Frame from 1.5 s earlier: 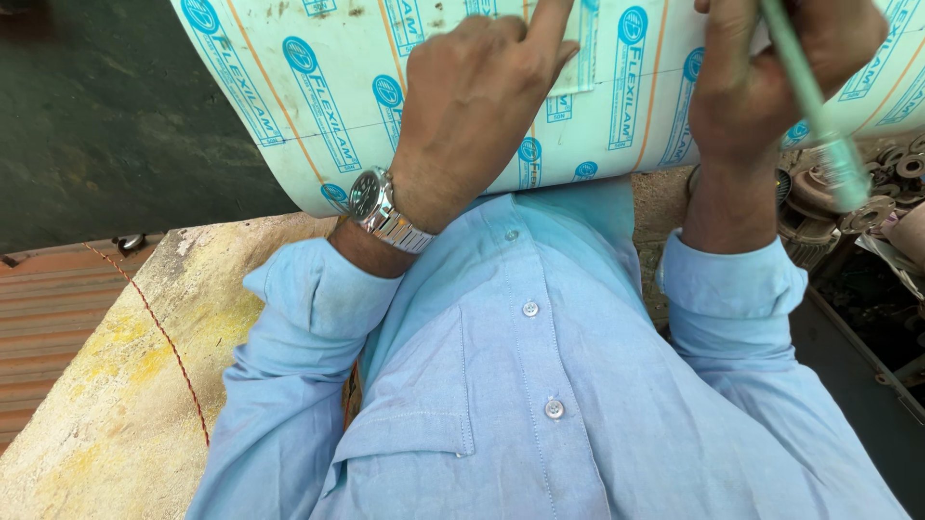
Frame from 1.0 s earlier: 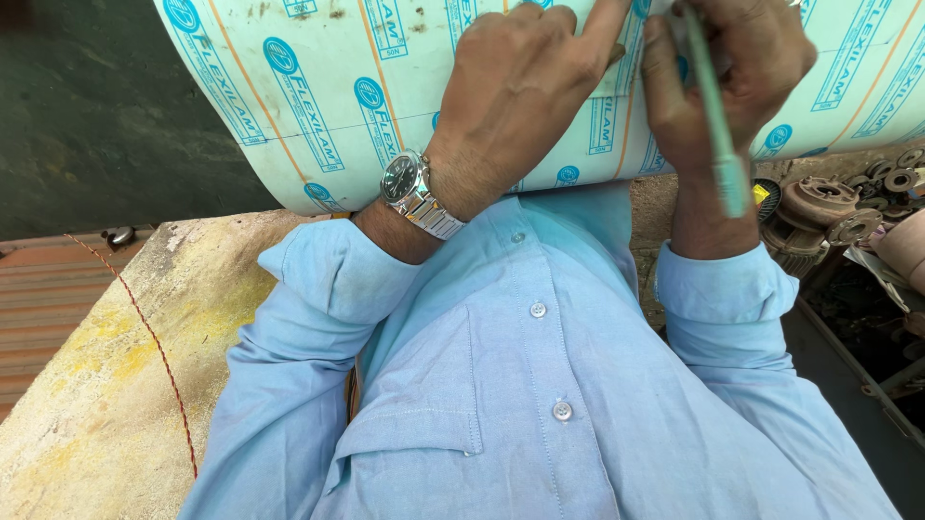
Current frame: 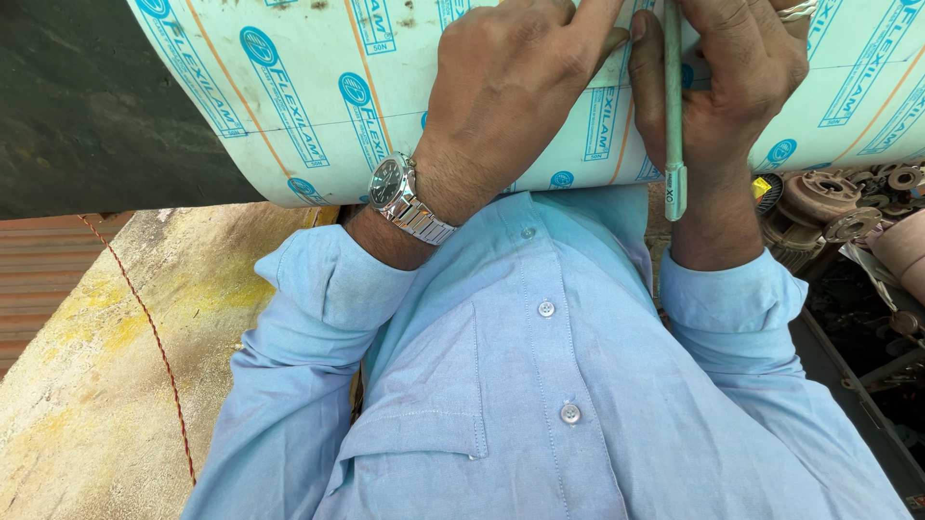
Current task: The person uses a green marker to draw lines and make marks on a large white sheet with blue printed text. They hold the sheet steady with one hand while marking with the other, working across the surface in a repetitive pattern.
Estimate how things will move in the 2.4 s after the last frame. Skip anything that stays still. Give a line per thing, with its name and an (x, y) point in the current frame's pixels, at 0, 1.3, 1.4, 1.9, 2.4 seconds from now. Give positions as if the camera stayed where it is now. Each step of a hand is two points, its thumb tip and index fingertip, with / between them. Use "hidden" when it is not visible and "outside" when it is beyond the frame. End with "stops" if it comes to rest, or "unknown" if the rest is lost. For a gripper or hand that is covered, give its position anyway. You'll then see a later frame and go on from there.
left hand: (609, 23)/outside (622, 43)/(589, 18) (626, 50)/(588, 24) (626, 53)/(587, 18) (626, 58)/outside
right hand: (645, 6)/outside (751, 7)/(760, 17) (771, 12)/(784, 19) (764, 13)/(772, 26) (765, 48)/(757, 18)

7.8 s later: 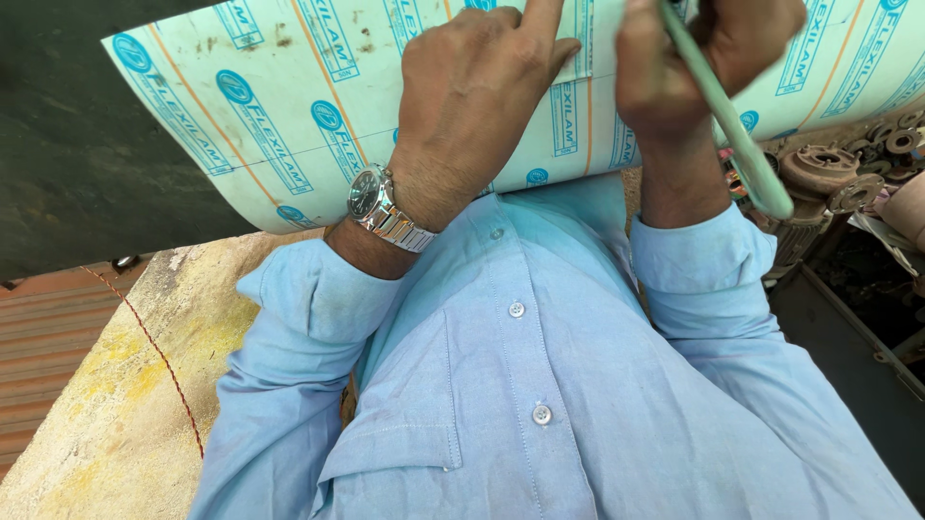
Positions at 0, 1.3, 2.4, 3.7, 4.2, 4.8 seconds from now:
left hand: (575, 53)/(536, 16) (527, 40)/outside (558, 88)/outside (554, 72)/outside stops

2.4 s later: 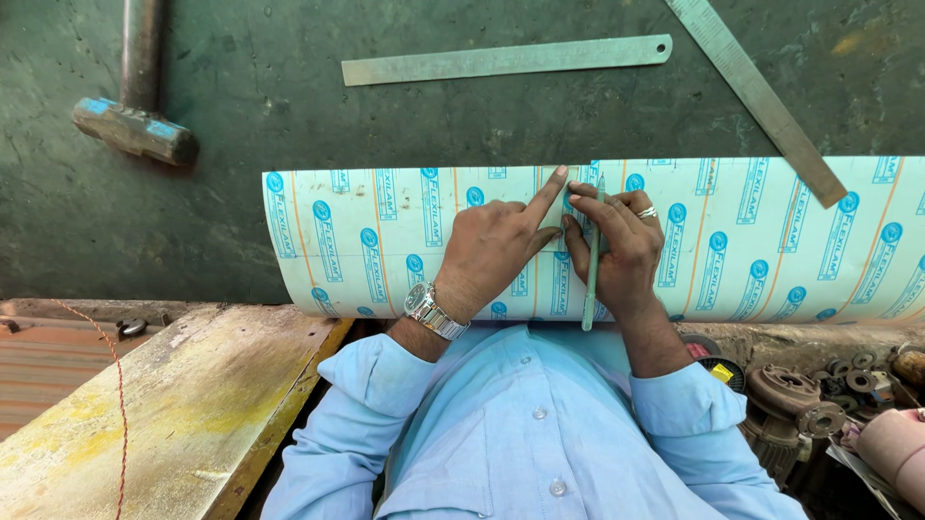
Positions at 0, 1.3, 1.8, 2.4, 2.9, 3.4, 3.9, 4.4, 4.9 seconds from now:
right hand: (569, 219)/(574, 201) (603, 204)/(610, 188) (646, 196)/(654, 183) (638, 198)/(634, 188) (629, 206)/(626, 186) (598, 186)/(604, 180) (646, 175)/(641, 169) (585, 181)/(598, 182) (581, 177)/(590, 180)

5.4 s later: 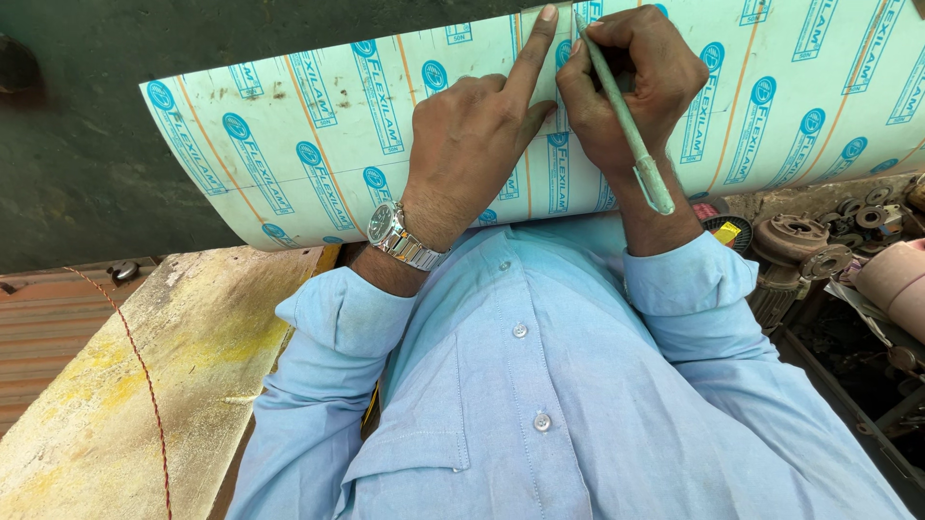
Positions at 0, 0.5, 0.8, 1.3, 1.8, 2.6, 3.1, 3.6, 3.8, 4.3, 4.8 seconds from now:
right hand: (579, 39)/(594, 42) (581, 37)/(597, 40) (583, 35)/(596, 41) (647, 10)/(651, 15) (632, 22)/(640, 21) (576, 27)/(590, 23) (578, 26)/(591, 25) (576, 26)/(588, 24) (577, 25)/(591, 27) (573, 27)/(585, 30) (590, 27)/(599, 19)

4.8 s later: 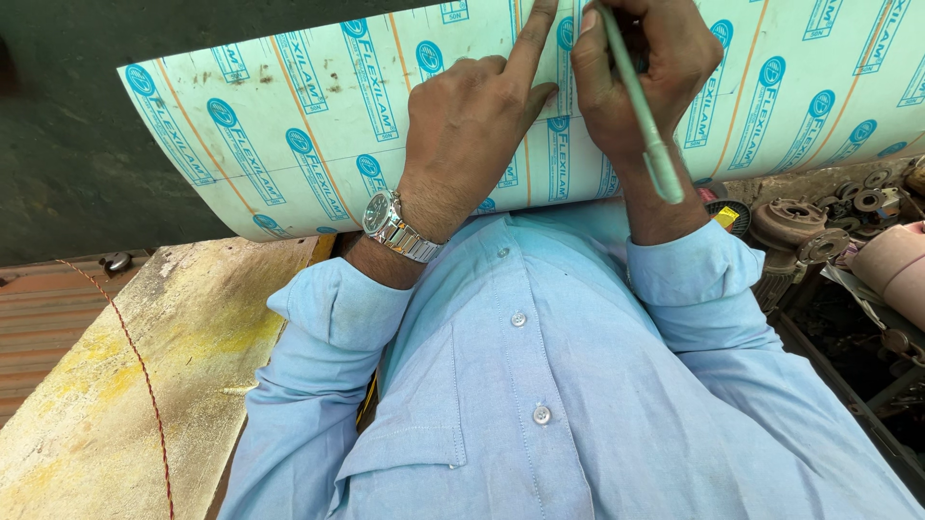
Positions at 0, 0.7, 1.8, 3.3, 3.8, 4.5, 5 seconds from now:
left hand: (552, 97)/outside (554, 96)/outside (553, 97)/outside (580, 106)/(578, 3) (587, 86)/outside (580, 87)/outside (578, 90)/outside
right hand: (594, 15)/(604, 6) (579, 13)/(593, 19) (580, 14)/(591, 17) (628, 18)/(636, 8) (610, 21)/outside stops

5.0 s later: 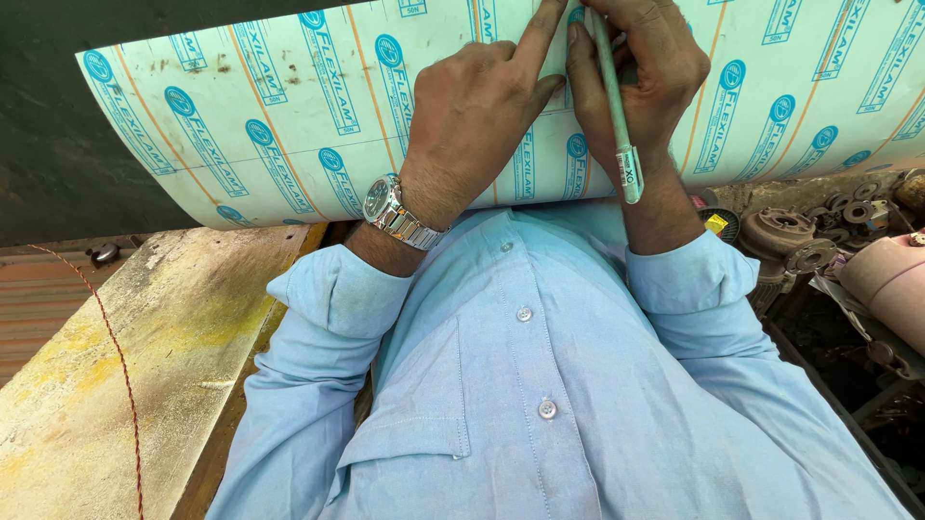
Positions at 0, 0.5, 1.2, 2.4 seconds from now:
right hand: (580, 18)/outside (586, 13)/outside outside/(723, 6) (596, 3)/(604, 7)

